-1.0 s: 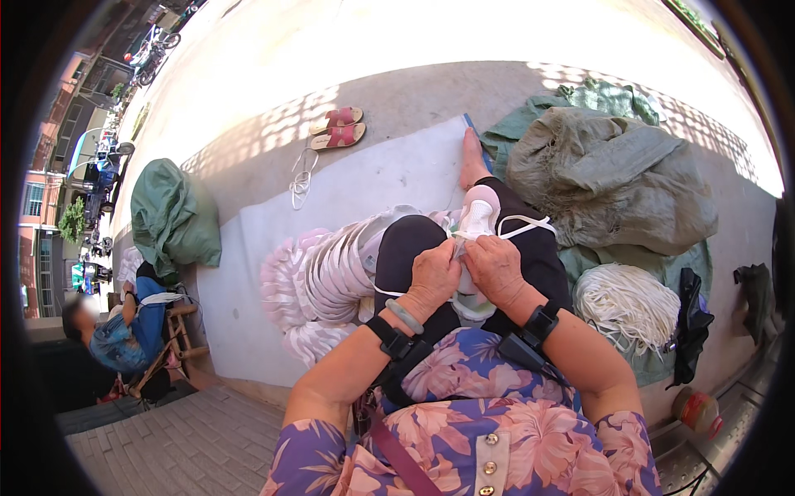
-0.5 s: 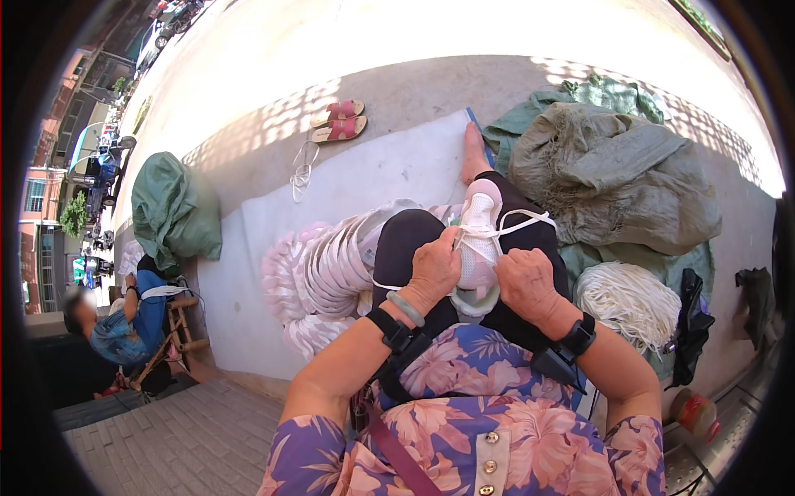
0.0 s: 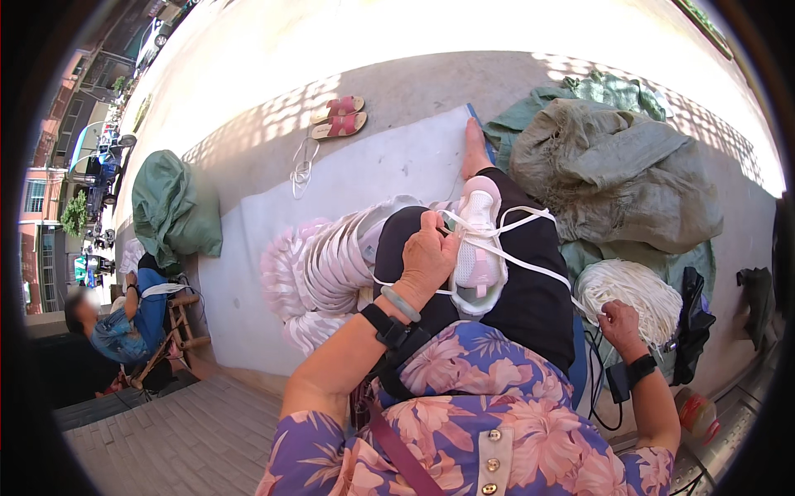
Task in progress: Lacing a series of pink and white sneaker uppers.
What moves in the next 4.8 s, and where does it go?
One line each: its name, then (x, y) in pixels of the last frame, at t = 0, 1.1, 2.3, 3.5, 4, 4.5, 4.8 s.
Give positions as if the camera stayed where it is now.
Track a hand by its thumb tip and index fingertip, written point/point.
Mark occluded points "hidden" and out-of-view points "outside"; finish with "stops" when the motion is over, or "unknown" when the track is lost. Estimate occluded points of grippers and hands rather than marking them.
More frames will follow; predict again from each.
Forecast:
white shoelace: (494, 246) (495, 251) (491, 228) (488, 234) (498, 231) (494, 237) (472, 242)
left hand: (453, 236)/(440, 221) (452, 241)/(454, 214) (448, 300)/(457, 283) (479, 253)/(479, 242) (485, 247)/(479, 240) (485, 247)/(482, 245) (416, 277)/(407, 278)
right hand: (604, 314)/(607, 314) (585, 306)/(583, 303) (496, 265)/(514, 230) (481, 243)/(483, 239) (498, 246)/(496, 237) (494, 249)/(492, 233) (497, 254)/(499, 226)

